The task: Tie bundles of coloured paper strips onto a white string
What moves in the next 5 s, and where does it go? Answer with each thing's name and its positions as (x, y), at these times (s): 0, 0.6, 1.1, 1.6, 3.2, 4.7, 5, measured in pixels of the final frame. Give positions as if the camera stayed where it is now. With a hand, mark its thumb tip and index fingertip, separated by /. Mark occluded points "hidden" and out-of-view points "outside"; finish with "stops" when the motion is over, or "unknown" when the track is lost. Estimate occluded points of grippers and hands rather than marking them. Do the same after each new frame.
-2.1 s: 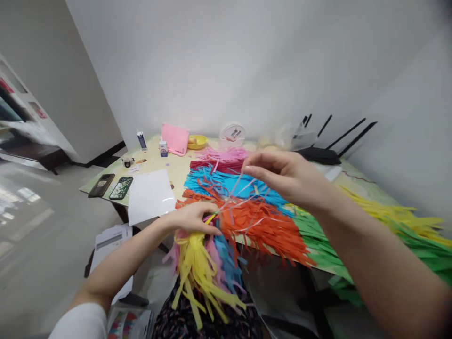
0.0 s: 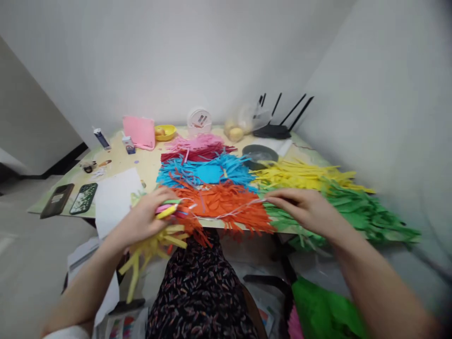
multicoloured paper tassel bundle: (161, 235) (221, 209) (202, 183) (220, 206) (158, 226) (182, 239) (188, 251)
white string: (226, 213) (265, 188) (324, 243) (287, 218) (179, 193) (172, 204) (185, 215)
left hand: (172, 216)/(181, 208) (241, 177)/(227, 174) (224, 155)/(213, 152) (255, 171)/(243, 169) (181, 199)/(174, 199) (172, 206)/(175, 200) (191, 227)/(193, 220)
right hand: (269, 200)/(264, 205) (303, 209)/(291, 212) outside (290, 168)/(279, 138) (183, 196)/(173, 192) (193, 215)/(192, 219) (178, 204)/(179, 209)

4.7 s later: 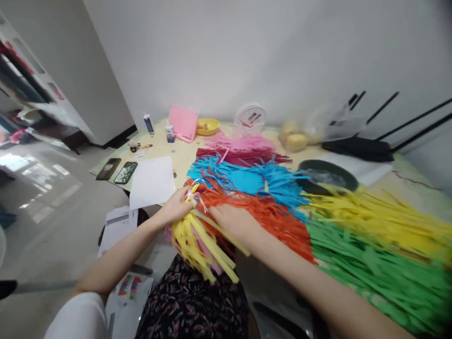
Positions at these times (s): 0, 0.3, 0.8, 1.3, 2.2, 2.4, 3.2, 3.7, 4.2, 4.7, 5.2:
multicoloured paper tassel bundle: (198, 235) (202, 249) (190, 247) (180, 245) (173, 224) (171, 222) (183, 188) (184, 182) stops
white string: (196, 199) (207, 215) (172, 212) (154, 216) (149, 196) (149, 194) hidden hidden hidden hidden hidden
white cardboard packaging box: (118, 229) (118, 229) (118, 229) (118, 229) (118, 229) (118, 229) (118, 229) (110, 245) (66, 241) (143, 231) (178, 220)
left hand: (196, 201)/(200, 196) (209, 229)/(214, 222) (180, 213)/(180, 205) (154, 211)/(162, 210) (147, 198)/(148, 196) (148, 190)/(151, 188) (122, 264)/(105, 262) (107, 265)/(100, 268) (56, 261)/(61, 255) (123, 212)/(122, 199) (165, 207)/(160, 207)
right hand: (214, 217)/(213, 220) (202, 202)/(203, 207) (174, 236)/(175, 209) (164, 237)/(157, 219) (160, 228)/(153, 210) (163, 224)/(152, 211) (161, 187)/(163, 176) (148, 229)/(144, 221) (144, 238)/(139, 234) (168, 227)/(166, 229) (197, 225)/(197, 223)

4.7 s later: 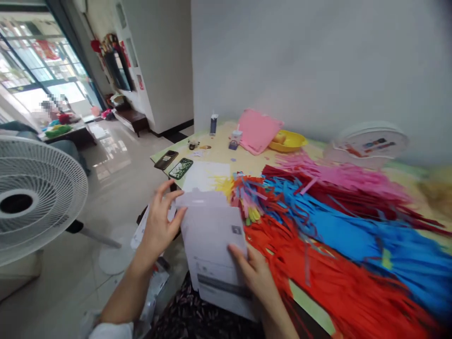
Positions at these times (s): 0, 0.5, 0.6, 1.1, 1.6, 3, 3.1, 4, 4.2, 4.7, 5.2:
white cardboard packaging box: (215, 250) (257, 251) (259, 252) (261, 251) (259, 248) (251, 236) (251, 238) (261, 248) (262, 251) (260, 244) (252, 251)
left hand: (188, 211)/(189, 197) (226, 220)/(219, 217) (228, 222)/(219, 223) (228, 227)/(210, 222) (233, 220)/(230, 222) (213, 224)/(214, 237) (212, 224)/(212, 237) (233, 221)/(223, 218) (230, 218)/(219, 216) (227, 217)/(218, 218) (227, 224)/(218, 222)
right hand: (227, 246)/(219, 244) (262, 261)/(255, 252) (262, 262)/(253, 256) (258, 268)/(243, 253) unknown

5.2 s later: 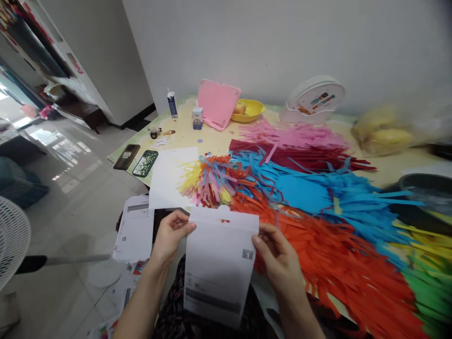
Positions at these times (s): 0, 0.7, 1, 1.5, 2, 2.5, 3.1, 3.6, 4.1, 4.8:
white cardboard packaging box: (219, 266) (219, 289) (217, 288) (216, 289) (215, 286) (215, 286) (217, 281) (205, 258) (208, 264) (189, 265)
left hand: (197, 225)/(189, 223) (192, 234)/(204, 240) (210, 243)/(216, 234) (215, 245)/(215, 242) (217, 244)/(214, 242) (212, 243)/(217, 244) (157, 136)/(159, 135) (201, 215)/(201, 217) (194, 215)/(193, 223) (206, 218)/(205, 215)
right hand: (252, 236)/(252, 231) (247, 250)/(236, 253) (236, 251)/(224, 254) (235, 254)/(222, 256) (234, 248)/(218, 250) (233, 246)/(221, 249) (239, 255)/(228, 258) (233, 231)/(225, 222) (241, 241)/(232, 238) (215, 246)/(214, 234)

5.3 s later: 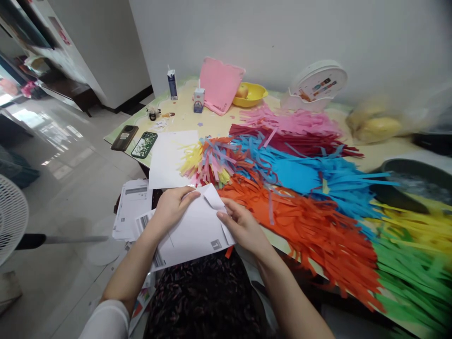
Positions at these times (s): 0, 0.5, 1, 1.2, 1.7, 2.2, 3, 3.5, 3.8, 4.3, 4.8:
white cardboard packaging box: (187, 231) (189, 228) (155, 229) (142, 211) (138, 194) (132, 194) (132, 196) (142, 210) (149, 210) (155, 216) (158, 217)
left hand: (198, 192)/(200, 195) (195, 204)/(196, 201) (158, 206)/(162, 212) (154, 192)/(155, 200) (161, 185)/(160, 188) (161, 183)/(160, 186) (160, 182)/(161, 184) (120, 177)/(128, 181) (129, 182)/(135, 185) (129, 184)/(137, 186) (122, 187)/(130, 187)
right hand: (216, 212)/(210, 203) (203, 219)/(202, 216) (169, 216)/(173, 224) (166, 172)/(163, 172) (177, 163)/(170, 156) (166, 151)/(161, 149) (164, 149)/(161, 144) (149, 164)/(157, 149) (149, 184)/(157, 169) (153, 184)/(162, 168) (160, 186)/(169, 166)

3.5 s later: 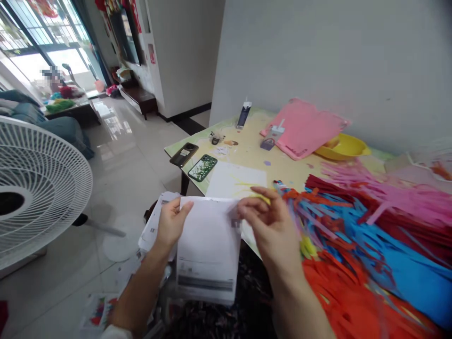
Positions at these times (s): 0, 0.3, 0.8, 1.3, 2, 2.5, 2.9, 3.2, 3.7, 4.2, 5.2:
multicoloured paper tassel bundle: (300, 217) (300, 217) (300, 217) (300, 217) (300, 217) (287, 213) (349, 268) (292, 293) (263, 268) (262, 263) hidden
white string: hidden hidden hidden hidden hidden hidden (351, 219) (284, 251) hidden hidden hidden
white cardboard packaging box: (208, 250) (224, 260) (234, 274) (233, 274) (187, 208) (213, 200) (239, 209) (242, 206) (248, 203) (245, 203) (269, 247)
left hand: (192, 200)/(194, 204) (207, 214)/(207, 216) (210, 219)/(209, 218) (203, 220)/(201, 216) (194, 224)/(189, 210) (202, 200)/(182, 185) (235, 221)/(222, 199) (240, 237)/(247, 227) (247, 238)/(257, 228) (246, 237)/(254, 229) (272, 272)/(279, 238)
right hand: (239, 204)/(250, 188) (233, 228)/(244, 211) (244, 234)/(254, 215) (242, 234)/(258, 212) (240, 210)/(240, 196) (286, 213)/(276, 198) (367, 291)/(342, 258) (303, 312)/(286, 280) (268, 267)/(258, 243) (266, 274)/(256, 252) (276, 279)/(254, 258)

